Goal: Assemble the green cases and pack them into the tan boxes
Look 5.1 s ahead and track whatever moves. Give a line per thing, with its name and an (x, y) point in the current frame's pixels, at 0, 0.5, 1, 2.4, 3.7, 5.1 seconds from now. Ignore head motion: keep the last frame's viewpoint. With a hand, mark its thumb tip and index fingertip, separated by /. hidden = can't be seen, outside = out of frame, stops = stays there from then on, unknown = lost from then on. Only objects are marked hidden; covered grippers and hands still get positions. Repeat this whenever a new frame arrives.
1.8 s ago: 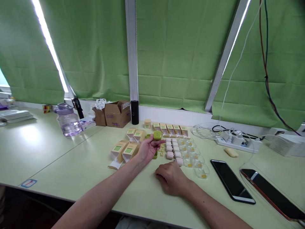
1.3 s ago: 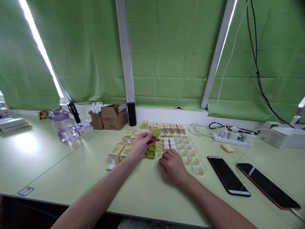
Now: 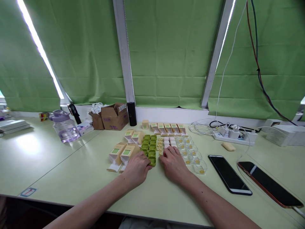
tan box with green label: (145, 124) (145, 124) (145, 124) (149, 117) (175, 165) (173, 166)
left hand: (151, 166)/(151, 170) (147, 152)/(147, 155) (142, 129)/(142, 129) (149, 119)/(149, 114) (169, 169)/(174, 155) (171, 175)/(167, 164)
right hand: (165, 163)/(162, 162) (164, 161)/(163, 162) (163, 161)/(165, 163) (172, 149)/(170, 148) (180, 150)/(175, 150) (179, 150)/(176, 150)

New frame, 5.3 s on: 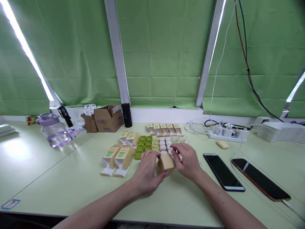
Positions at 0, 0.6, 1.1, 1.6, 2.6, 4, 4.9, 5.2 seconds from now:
tan box with green label: (166, 165) (162, 148) (161, 145) (161, 148) (163, 148) (158, 145) (159, 146) (160, 148)
left hand: (165, 172)/(162, 160) (158, 154)/(159, 143) (157, 151)/(161, 144) (157, 152)/(162, 145) (157, 153)/(162, 143) (156, 152)/(158, 138) (157, 153)/(160, 139) (158, 154)/(163, 141)
right hand: (174, 151)/(170, 149) (171, 149)/(170, 138) (166, 152)/(164, 136) (166, 155)/(164, 140) (171, 150)/(170, 138) (173, 147)/(166, 141) (167, 150)/(164, 144) (167, 149)/(166, 151)

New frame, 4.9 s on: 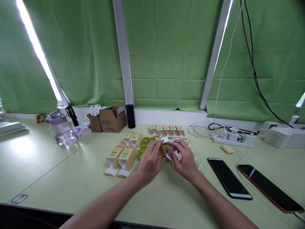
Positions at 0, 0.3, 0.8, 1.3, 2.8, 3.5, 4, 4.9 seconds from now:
tan box with green label: (163, 148) (164, 150) (162, 148) (164, 149) (155, 138) (156, 139) (158, 140) (163, 139)
green case lid with white insert: (166, 148) (168, 150) (169, 148) (169, 165) (166, 163) (165, 170) stops
clear plastic case base: hidden hidden hidden (169, 171) (165, 174) (165, 177) stops
left hand: (161, 155)/(164, 141) (162, 156)/(167, 143) (160, 154)/(164, 141) (161, 154)/(169, 144) (155, 142)/(150, 130) (153, 141)/(152, 136) (153, 140)/(153, 135) (160, 148)/(159, 134)
right hand: (171, 152)/(168, 146) (171, 151)/(169, 153) (175, 146)/(174, 148) (166, 156)/(172, 158) (166, 158)/(164, 159) (166, 166)/(163, 169) (168, 146)/(168, 143) (165, 141)/(164, 142)

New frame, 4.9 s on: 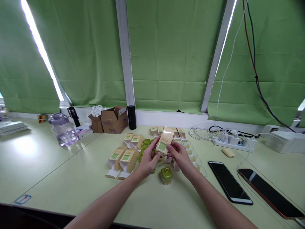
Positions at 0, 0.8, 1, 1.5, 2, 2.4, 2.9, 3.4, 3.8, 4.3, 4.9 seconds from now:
tan box with green label: (164, 142) (164, 143) (164, 143) (167, 143) (167, 142) (167, 143) (167, 147) (170, 147) (170, 148) (165, 143) (148, 121)
left hand: (162, 152)/(160, 136) (163, 153)/(162, 138) (163, 155)/(162, 138) (163, 156)/(163, 138) (164, 153)/(163, 139) (161, 151)/(163, 139) (168, 155)/(162, 139) (164, 149)/(164, 149) (166, 149)/(163, 151) (148, 141)/(158, 140) (144, 125)/(142, 128)
right hand: (167, 145)/(166, 145) (166, 146)/(167, 146) (166, 146)/(167, 146) (170, 144)/(168, 145) (170, 144)/(169, 145) (171, 143)/(171, 146) (171, 144)/(167, 147) (172, 144)/(170, 144) (171, 145)/(170, 144) (172, 150)/(174, 142) (170, 149)/(170, 145)

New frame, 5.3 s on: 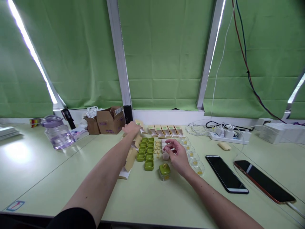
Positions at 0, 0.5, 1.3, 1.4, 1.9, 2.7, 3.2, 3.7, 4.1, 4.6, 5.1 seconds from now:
tan box with green label: (140, 126) (145, 130) stops
green case lid with white insert: (164, 169) (164, 169) (164, 169) (164, 167) (164, 167) (159, 152) (162, 150) (162, 149) (162, 149) (161, 151) (160, 151)
clear plastic case base: (164, 177) (164, 177) (164, 177) (166, 176) (165, 168) (162, 155) (165, 149) (164, 151) (166, 151) (165, 155) (165, 154)
small yellow ring stem: (165, 166) (165, 166) (164, 164) (164, 164) (164, 163) (155, 146) (157, 149) (157, 146) (157, 146) (157, 149) (156, 149)
left hand: (140, 126)/(136, 127) (146, 127)/(141, 130) (170, 166)/(168, 163) (171, 172)/(168, 163) (168, 174)/(167, 165) (160, 149)/(159, 147) (156, 145)/(161, 148) (158, 146)/(161, 151) (159, 147)/(158, 145) (158, 147)/(156, 150) (156, 148)/(156, 150)
right hand: (165, 146)/(165, 143) (165, 147)/(164, 143) (169, 144)/(168, 143) (169, 145)/(168, 144) (169, 151)/(166, 148) (164, 152)/(162, 149) (169, 147)/(163, 152) (168, 150)/(166, 146) (165, 152)/(168, 143) (162, 158)/(164, 146) (163, 157)/(164, 144)

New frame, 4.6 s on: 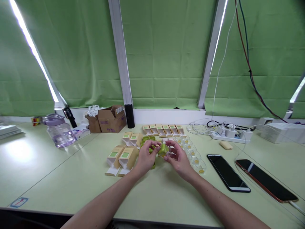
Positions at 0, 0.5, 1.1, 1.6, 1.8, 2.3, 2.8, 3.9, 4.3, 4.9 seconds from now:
green case lid with white insert: (163, 149) (162, 150) (152, 141) (153, 143) (154, 143) (155, 143) (155, 146) (165, 147) (168, 145) (166, 147)
clear plastic case base: (167, 153) (167, 152) (167, 145) (194, 166) (196, 167) (198, 167) (201, 167) stops
small yellow ring stem: (159, 147) (158, 147) (148, 139) (149, 140) (149, 141) (150, 141) (151, 145) (155, 144) (154, 143) hidden
left hand: (160, 146)/(158, 148) (158, 146)/(158, 149) (151, 137)/(148, 141) (152, 138)/(150, 141) (153, 138)/(150, 142) (154, 140)/(151, 143) (156, 146)/(153, 146) (157, 141)/(155, 151) (157, 141)/(155, 146) (162, 148)/(162, 142)
right hand: (164, 156)/(166, 144) (164, 155)/(166, 143) (172, 150)/(171, 148) (192, 165)/(189, 167) (195, 169)/(192, 172) (194, 164)/(188, 156) (167, 151)/(159, 142) (167, 146)/(168, 143) (170, 143)/(171, 142) (166, 151)/(165, 143)

